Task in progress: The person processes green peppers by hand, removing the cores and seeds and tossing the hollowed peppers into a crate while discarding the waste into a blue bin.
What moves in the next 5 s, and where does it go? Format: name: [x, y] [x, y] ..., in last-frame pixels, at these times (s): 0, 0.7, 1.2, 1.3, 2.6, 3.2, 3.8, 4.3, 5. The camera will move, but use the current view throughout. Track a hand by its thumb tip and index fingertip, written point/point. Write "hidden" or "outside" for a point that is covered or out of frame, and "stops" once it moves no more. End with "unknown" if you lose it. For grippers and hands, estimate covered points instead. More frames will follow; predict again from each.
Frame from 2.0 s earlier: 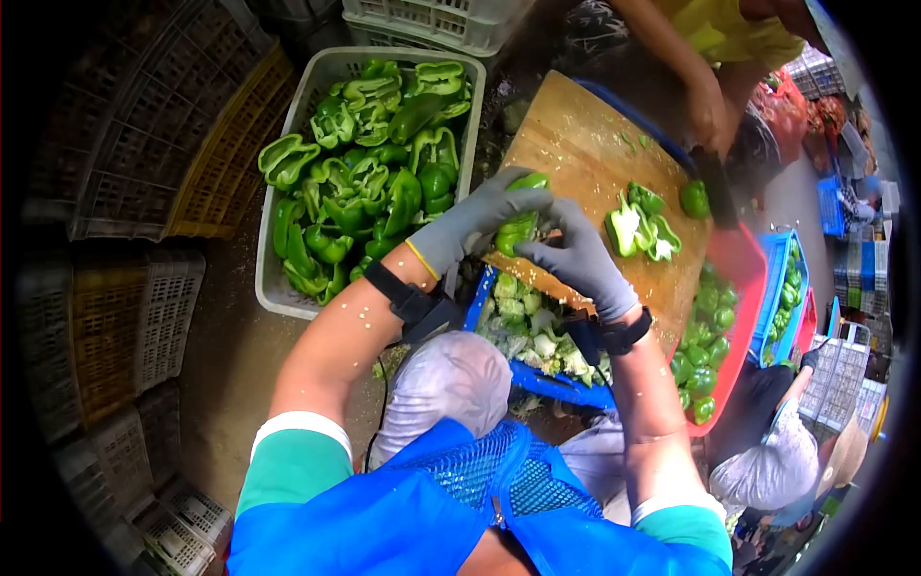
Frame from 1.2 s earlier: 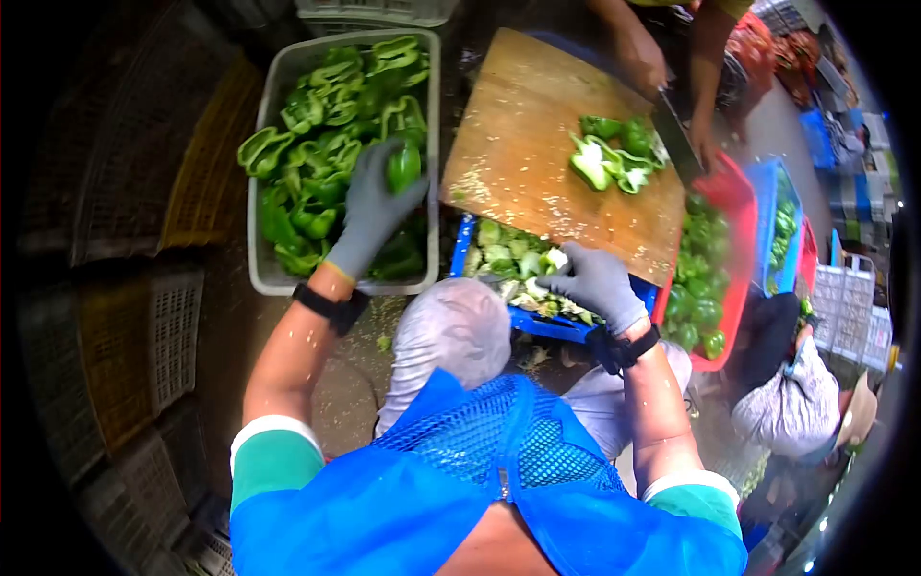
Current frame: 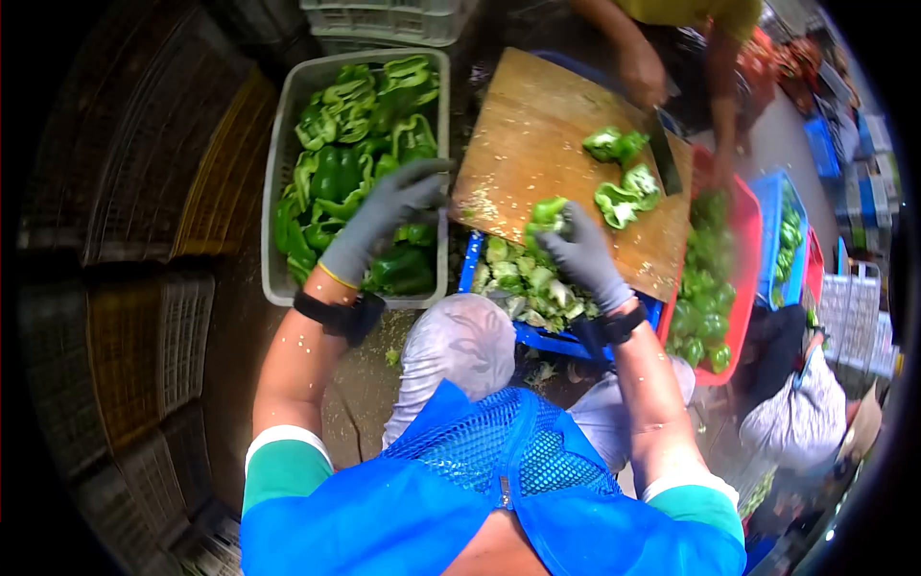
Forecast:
green pepper half: [616, 206] [616, 206] [513, 201] [502, 208] [488, 234] hidden hidden hidden hidden
green pepper half: [642, 187] [642, 187] [642, 187] [642, 187] [642, 187] [642, 187] [504, 225] [390, 92] hidden
green pepper half: [603, 144] [603, 144] [603, 144] [603, 144] [603, 144] [603, 144] [603, 144] [603, 144] [485, 171]
left hand: [445, 179]/[451, 168] [361, 97]/[324, 62] [541, 211]/[544, 204] [525, 201]/[525, 205] [510, 202]/[531, 223] [392, 114]/[354, 70] [523, 196]/[539, 214] [413, 104]/[372, 77] [475, 147]/[498, 159]
right hand: [536, 233]/[544, 215] [600, 250]/[617, 224] [500, 251]/[505, 227] [500, 255]/[503, 231] [503, 239]/[501, 211] [582, 230]/[592, 211] [508, 251]/[519, 222] [533, 289]/[554, 279] [504, 194]/[513, 159]

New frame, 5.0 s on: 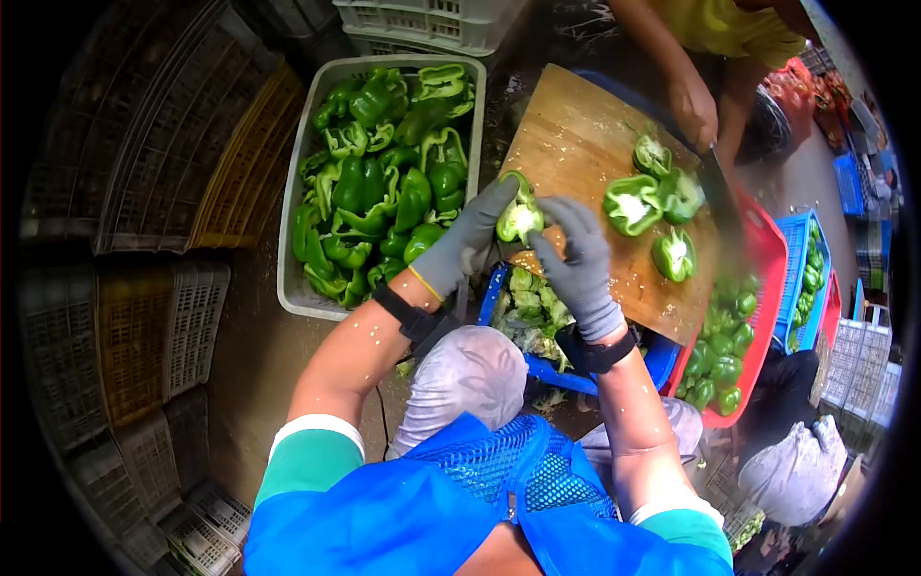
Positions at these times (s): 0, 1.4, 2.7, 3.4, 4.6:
green pepper half: [518, 212] [515, 241] [405, 202] hidden hidden
green pepper half: [673, 253] [673, 253] [673, 253] [670, 252] [593, 351]
left hand: [509, 179]/[532, 192] [533, 232]/[528, 224] [393, 182]/[399, 174] [331, 281]/[314, 257] [606, 358]/[590, 304]
right hand: [535, 233]/[548, 196] [513, 284]/[532, 275] [546, 334]/[556, 303] [657, 246]/[678, 245] [590, 411]/[629, 364]

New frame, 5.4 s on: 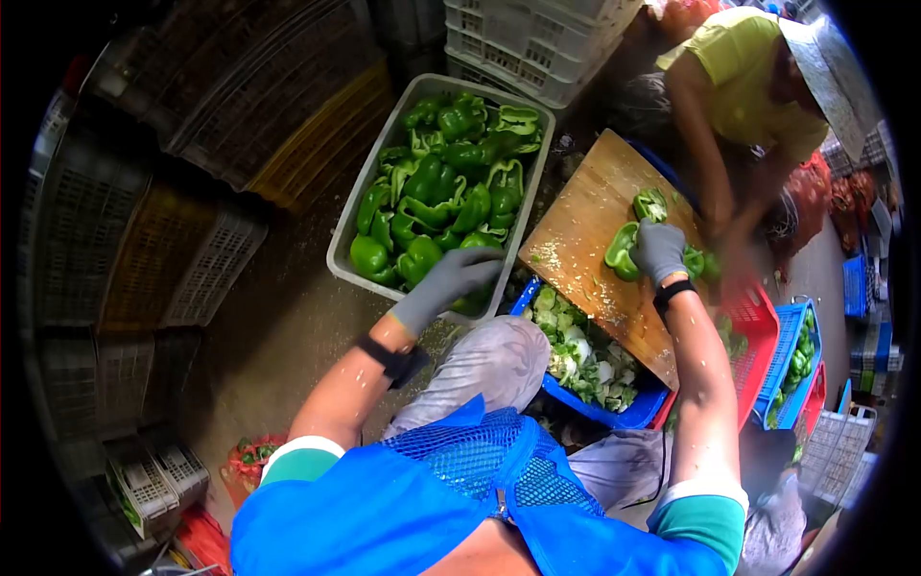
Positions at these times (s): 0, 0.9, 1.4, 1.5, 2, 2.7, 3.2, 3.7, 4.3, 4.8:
green pepper half: [626, 251] [483, 113] hidden hidden hidden hidden hidden hidden hidden hidden
green pepper half: [692, 262] [644, 261] [583, 280] [580, 283] [598, 283] [624, 359] [521, 217] hidden hidden hidden
green pepper half: hidden hidden hidden hidden [641, 265] [641, 265] [641, 265] [628, 257] [594, 301] [637, 327]
left hand: [501, 270]/[501, 248] [494, 138]/[498, 111] [605, 248]/[603, 246] [591, 256]/[598, 263] [598, 288]/[594, 271] [627, 405]/[648, 364] [523, 240]/[516, 176] [503, 230]/[511, 203] [599, 303]/[601, 291] [603, 329]/[638, 322]
right hand: [639, 240]/[645, 228] [652, 276]/[655, 269] [593, 268]/[600, 263] [578, 267]/[581, 263] [591, 301]/[589, 293] [604, 368]/[611, 354] [630, 383]/[630, 370] [625, 267]/[644, 250] [621, 288]/[601, 263] [652, 342]/[635, 306]

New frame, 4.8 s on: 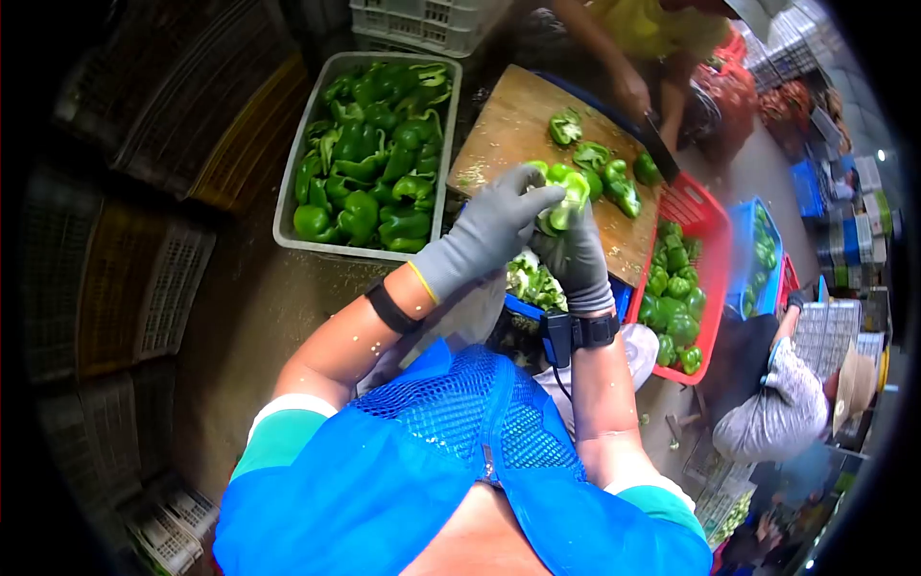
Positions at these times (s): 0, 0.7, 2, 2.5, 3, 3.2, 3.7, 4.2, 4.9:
green pepper half: [561, 194] [563, 283] hidden hidden hidden hidden hidden hidden hidden
green pepper half: [591, 183] [591, 183] [576, 185] [532, 211] [556, 278] [564, 326] [521, 373] [581, 293] [465, 195]
left hand: [528, 201]/[557, 183] [562, 303]/[573, 266] [435, 196]/[432, 189] [513, 208]/[539, 173] [526, 299]/[527, 269] [542, 351]/[544, 315] [519, 397]/[532, 373] [309, 395]/[309, 364] [488, 217]/[472, 195]
right hand: [577, 197]/[554, 177] [575, 277]/[557, 266] [573, 194]/[585, 176] [548, 176]/[513, 183] [521, 292]/[520, 258] [534, 366]/[530, 322] [520, 420]/[519, 386] [603, 291]/[590, 284] [649, 304]/[672, 305]

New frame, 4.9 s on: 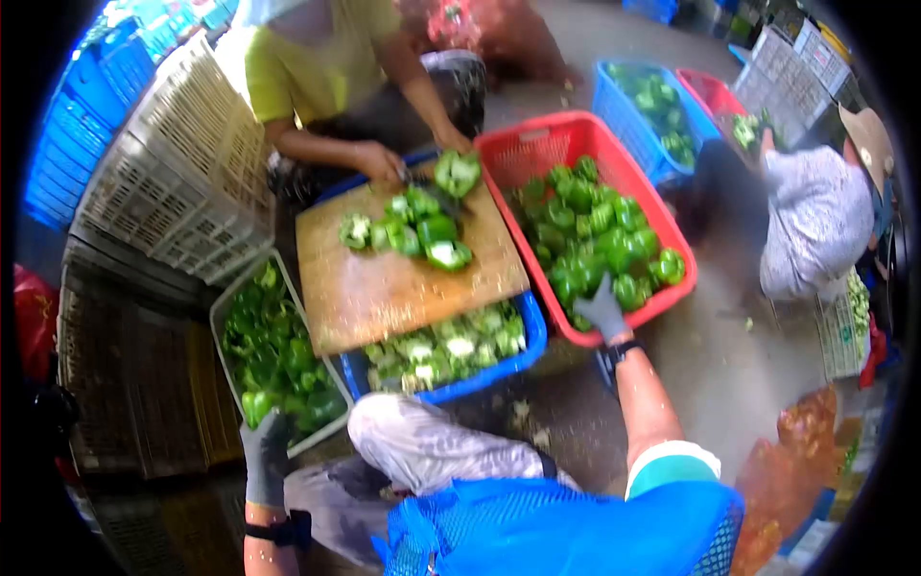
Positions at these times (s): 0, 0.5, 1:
green pepper half: [259, 408] [265, 414] [226, 386]
left hand: [278, 411]/[271, 398] [282, 421]/[275, 406] [231, 383]/[231, 376]
right hand: [569, 303]/[604, 274] [549, 109]/[572, 92] [386, 379]/[385, 369]

